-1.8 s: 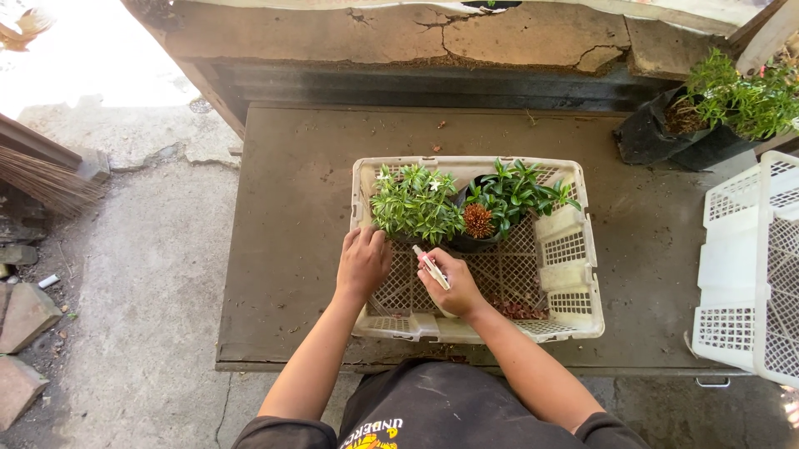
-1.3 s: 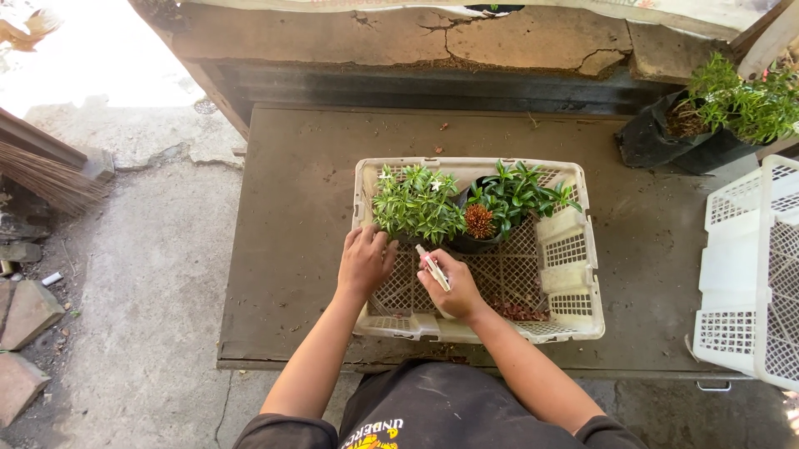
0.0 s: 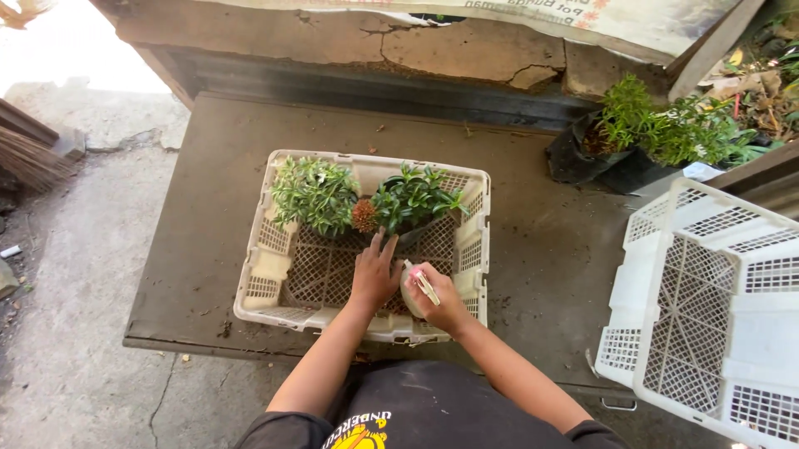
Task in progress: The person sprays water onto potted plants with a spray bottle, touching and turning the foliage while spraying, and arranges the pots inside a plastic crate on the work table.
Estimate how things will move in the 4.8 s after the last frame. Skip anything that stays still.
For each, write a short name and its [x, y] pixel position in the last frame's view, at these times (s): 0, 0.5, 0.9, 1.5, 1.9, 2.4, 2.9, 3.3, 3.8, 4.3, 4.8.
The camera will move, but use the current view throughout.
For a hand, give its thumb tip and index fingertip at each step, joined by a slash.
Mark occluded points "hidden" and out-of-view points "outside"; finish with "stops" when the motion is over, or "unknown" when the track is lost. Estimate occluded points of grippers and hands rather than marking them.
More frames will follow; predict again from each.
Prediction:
white spray bottle with pink trigger head: [418, 291] [431, 272] [419, 275] [426, 272] [432, 276] [420, 281] stops
left hand: [401, 263]/[393, 235] [392, 261]/[386, 235] [394, 262]/[389, 238] [388, 265]/[389, 236] [391, 267]/[391, 239] [390, 259]/[390, 239] [387, 259]/[383, 233] [386, 260]/[385, 238] [383, 262]/[380, 236] [378, 265]/[379, 232] [373, 268]/[378, 231]
right hand: [409, 284]/[410, 278] [418, 257]/[418, 246] [406, 272]/[406, 260] [407, 262]/[404, 253] [423, 257]/[422, 240] [408, 279]/[407, 256] [407, 276]/[411, 272] [404, 275]/[402, 257] [405, 272]/[403, 257] [406, 276]/[405, 261] [408, 261]/[408, 253]

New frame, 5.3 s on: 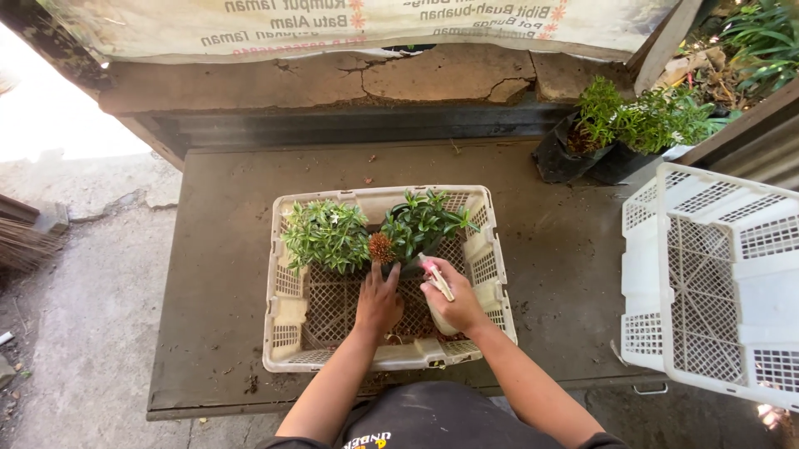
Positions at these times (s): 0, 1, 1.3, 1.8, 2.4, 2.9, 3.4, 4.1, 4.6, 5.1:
white spray bottle with pink trigger head: [441, 294] [447, 292] [441, 288] [445, 289] [435, 296] [372, 304] [356, 304] [357, 300] [375, 307] [373, 311]
left hand: [397, 299]/[396, 263] [399, 288]/[396, 273] [400, 295]/[402, 269] [400, 295]/[401, 267] [386, 286]/[382, 265] [309, 291]/[308, 273] [315, 301]/[308, 261] [319, 295]/[298, 258] [320, 297]/[296, 253] [321, 296]/[301, 252]
right hand: [424, 287]/[423, 265] [431, 287]/[431, 279] [425, 287]/[426, 284] [429, 284]/[426, 276] [420, 279]/[420, 267] [350, 307]/[361, 282] [313, 304]/[329, 284] [339, 298]/[346, 294] [360, 290]/[362, 279] [354, 311]/[358, 300]

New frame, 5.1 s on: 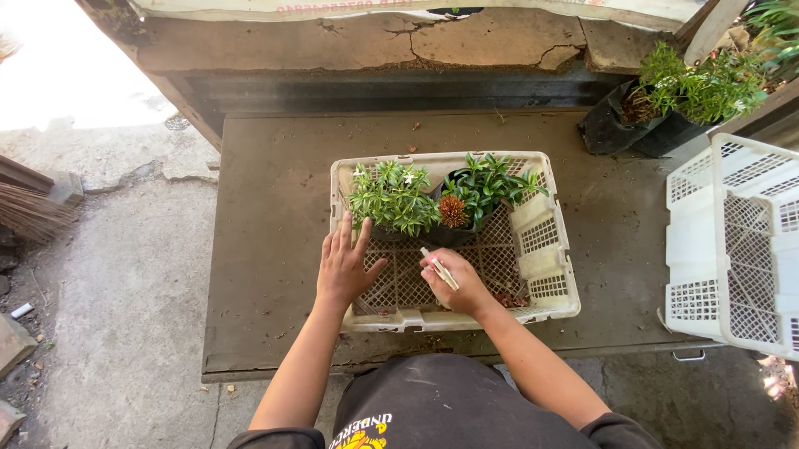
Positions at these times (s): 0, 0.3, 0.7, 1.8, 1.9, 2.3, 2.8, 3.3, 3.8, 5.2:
white spray bottle with pink trigger head: [443, 274] [444, 275] [445, 272] [449, 271] [452, 270] [449, 271] [448, 269] [445, 269] [448, 268] [493, 263]
left hand: [383, 261]/[366, 217] [384, 261]/[364, 216] [406, 227]/[371, 179] [408, 231]/[388, 189] [395, 241]/[374, 199] [394, 253]/[374, 209] [397, 260]/[382, 214] [396, 261]/[386, 217] [421, 227]/[407, 188] [481, 244]/[483, 205]
right hand: [425, 274]/[427, 264] [427, 273]/[428, 263] [430, 267]/[431, 260] [437, 265]/[438, 255] [443, 260]/[442, 246] [439, 261]/[439, 253] [440, 257]/[437, 249] [435, 266]/[433, 258] [435, 269]/[434, 251] [490, 242]/[489, 237]

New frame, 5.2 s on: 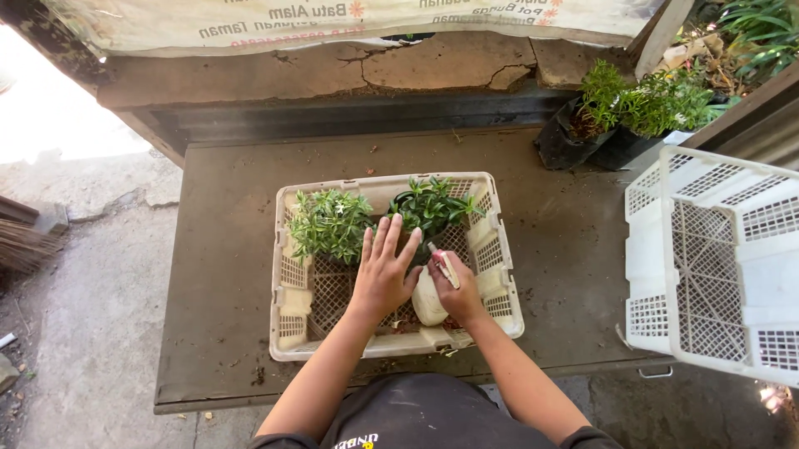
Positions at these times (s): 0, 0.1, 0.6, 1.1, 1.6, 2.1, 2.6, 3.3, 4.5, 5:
white spray bottle with pink trigger head: [434, 287] [435, 293] [446, 287] [446, 289] [444, 286] [431, 286] [409, 288] stops
left hand: [420, 268]/[417, 230] [420, 256]/[414, 220] [428, 243]/[416, 214] [408, 233]/[397, 217] [394, 236]/[395, 218] [410, 230]/[407, 213] [389, 250]/[388, 217] [382, 263]/[391, 227] [379, 271]/[389, 241] [380, 263]/[383, 231]
right hand: [431, 265]/[431, 260] [430, 274]/[432, 268] [441, 280]/[438, 263] [437, 283]/[434, 269] [438, 279]/[433, 265] [423, 280]/[425, 265] [399, 282]/[407, 271] [388, 279]/[404, 270] [394, 289]/[403, 279] [386, 289]/[400, 276]

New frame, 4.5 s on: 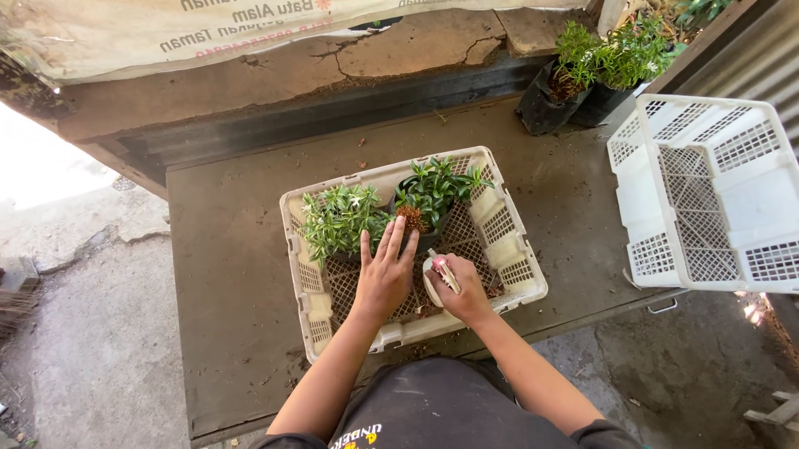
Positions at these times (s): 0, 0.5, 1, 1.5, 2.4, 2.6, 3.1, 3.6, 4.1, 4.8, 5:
white spray bottle with pink trigger head: [439, 278] [436, 273] [441, 273] [440, 275] [469, 263] [509, 249] [528, 261] [519, 259] [520, 255] [522, 258] [515, 253]
left hand: [408, 263]/[414, 230] [407, 255]/[406, 222] [409, 240]/[395, 207] [410, 244]/[405, 223] [477, 296]/[443, 256] [512, 298]/[452, 246] [552, 300]/[498, 253] [537, 288]/[488, 253] [537, 285]/[487, 252] [546, 299]/[490, 250] [533, 306]/[478, 246]
right hand: [427, 276]/[433, 266] [419, 278]/[430, 263] [426, 275]/[434, 266] [423, 278]/[433, 264] [466, 261]/[459, 241] [542, 227]/[516, 208] [515, 210]/[490, 202] [500, 205]/[477, 206] [502, 207]/[479, 191] [513, 226]/[506, 219] [515, 228]/[505, 216]

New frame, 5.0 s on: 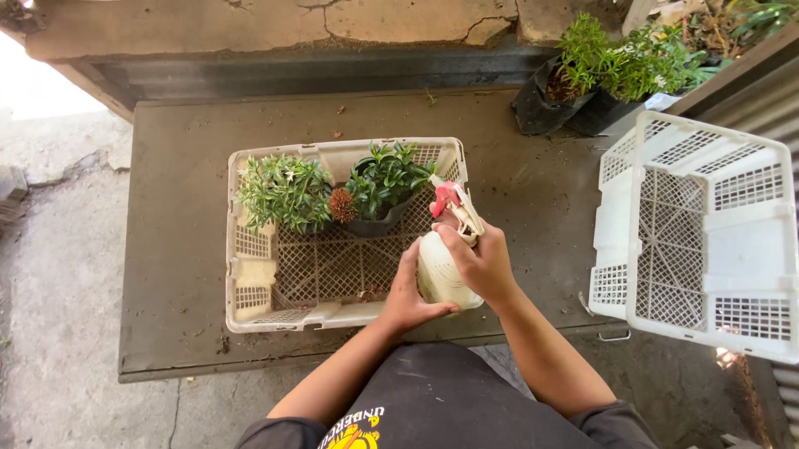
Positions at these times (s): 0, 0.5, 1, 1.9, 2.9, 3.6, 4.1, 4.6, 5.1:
white spray bottle with pink trigger head: [447, 253] [376, 260] [352, 261] [377, 253] [410, 251] [374, 257] [356, 263] stops
left hand: [456, 310]/[419, 238] [385, 292]/[363, 229] [357, 292]/[353, 242] [378, 286]/[369, 232] [426, 276]/[420, 240] [383, 273]/[375, 241] [372, 281]/[374, 255] [367, 283]/[372, 267] [374, 287]/[377, 255]
right hand: [443, 227]/[439, 213] [374, 247]/[366, 239] [344, 258]/[341, 244] [374, 246]/[373, 234] [399, 275]/[399, 226] [343, 268]/[367, 232] [325, 275]/[342, 241] [321, 276]/[331, 258] [324, 280]/[343, 233]

